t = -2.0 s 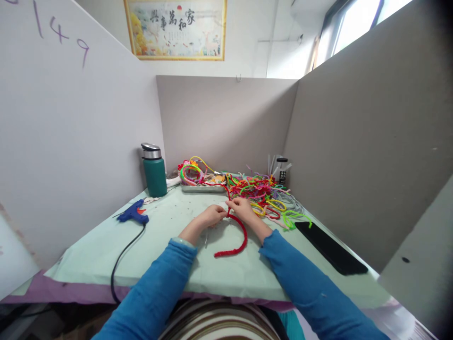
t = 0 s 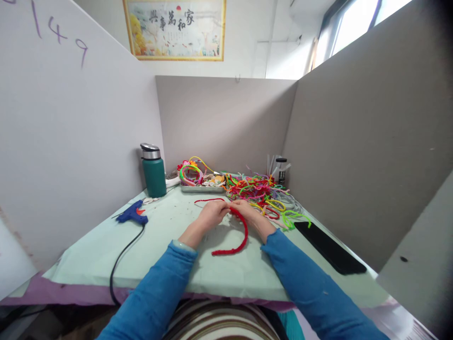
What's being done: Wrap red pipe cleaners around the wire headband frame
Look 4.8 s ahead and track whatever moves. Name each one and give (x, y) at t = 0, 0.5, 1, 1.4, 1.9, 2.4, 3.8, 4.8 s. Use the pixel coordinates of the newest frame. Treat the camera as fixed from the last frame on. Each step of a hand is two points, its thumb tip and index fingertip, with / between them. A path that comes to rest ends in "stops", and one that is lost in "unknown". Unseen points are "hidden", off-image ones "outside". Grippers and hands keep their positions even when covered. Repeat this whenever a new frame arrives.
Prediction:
wire headband frame partly wrapped in red: (242, 219) (242, 219) (242, 227) (243, 228) (243, 230) stops
red pipe cleaner: (213, 199) (200, 208) (191, 215) (190, 214) (191, 213) (216, 228) (211, 221) (200, 195)
left hand: (228, 210)/(229, 212) (229, 210)/(231, 212) (224, 208)/(224, 210) (223, 209)/(224, 211) (221, 210)/(223, 211) (223, 209)/(225, 207) (223, 206)/(219, 212) (220, 207)/(219, 210)
right hand: (226, 205)/(230, 211) (226, 202)/(227, 211) (225, 207)/(225, 209) (225, 208)/(225, 209) (226, 209)/(224, 209) (229, 207)/(227, 207) (224, 210)/(222, 212) (222, 212)/(221, 209)

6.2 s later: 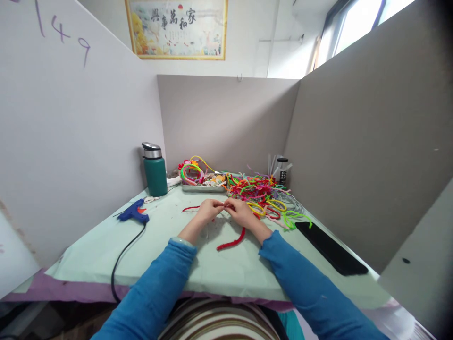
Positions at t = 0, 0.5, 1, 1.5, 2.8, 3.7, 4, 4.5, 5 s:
red pipe cleaner: (197, 207) (196, 209) (215, 226) (211, 228) (201, 202) (205, 200) (205, 199) (218, 210) (217, 210)
left hand: (225, 208)/(226, 208) (222, 207)/(223, 211) (224, 208)/(222, 212) (224, 210)/(220, 214) (222, 195)/(224, 214) (228, 205)/(223, 213) (227, 203)/(223, 213) stops

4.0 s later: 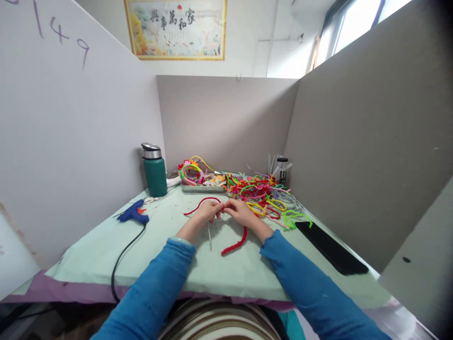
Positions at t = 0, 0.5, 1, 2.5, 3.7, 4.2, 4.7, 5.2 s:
red pipe cleaner: (205, 199) (218, 210) (217, 210) (195, 214) (221, 207) (195, 214) stops
left hand: (227, 203)/(223, 213) (225, 205)/(222, 213) (224, 204)/(222, 212) (223, 207)/(223, 205) (221, 208)/(223, 209) stops

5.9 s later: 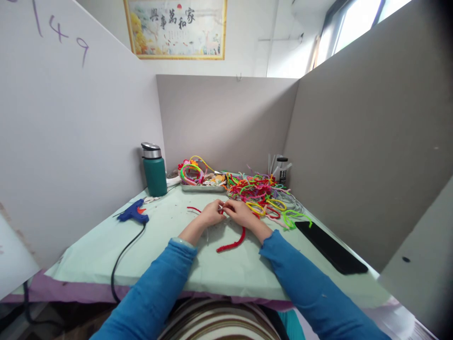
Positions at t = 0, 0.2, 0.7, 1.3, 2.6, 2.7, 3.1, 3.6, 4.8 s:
red pipe cleaner: (198, 211) (200, 210) (216, 200) (221, 206) (222, 209) (222, 208) (222, 206) (225, 200) (220, 197)
left hand: (224, 217)/(225, 208) (220, 215)/(224, 208) (222, 209)/(223, 207) (222, 208)/(223, 209) (219, 206)/(221, 207) (219, 206)/(221, 207) (221, 208)/(224, 206) (225, 200)/(227, 198) (224, 207)/(225, 208)

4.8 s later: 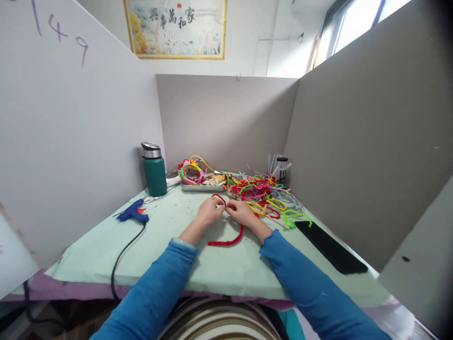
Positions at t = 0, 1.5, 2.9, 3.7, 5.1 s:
red pipe cleaner: (219, 196) (214, 198) (220, 205) (222, 221) (222, 220)

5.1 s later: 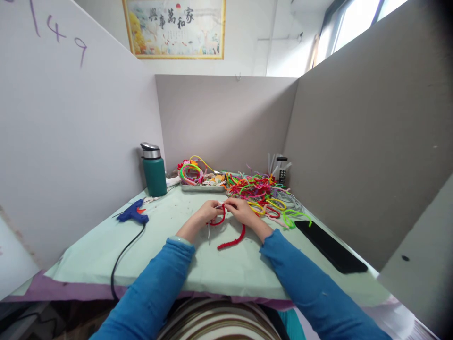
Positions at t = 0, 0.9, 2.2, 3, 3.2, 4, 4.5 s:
red pipe cleaner: (222, 220) (212, 204) (213, 196) (212, 203) (212, 203) (217, 205) (218, 217)
left hand: (225, 212)/(223, 211) (228, 202)/(225, 212) (223, 201)/(223, 208) (223, 205)/(225, 204) stops

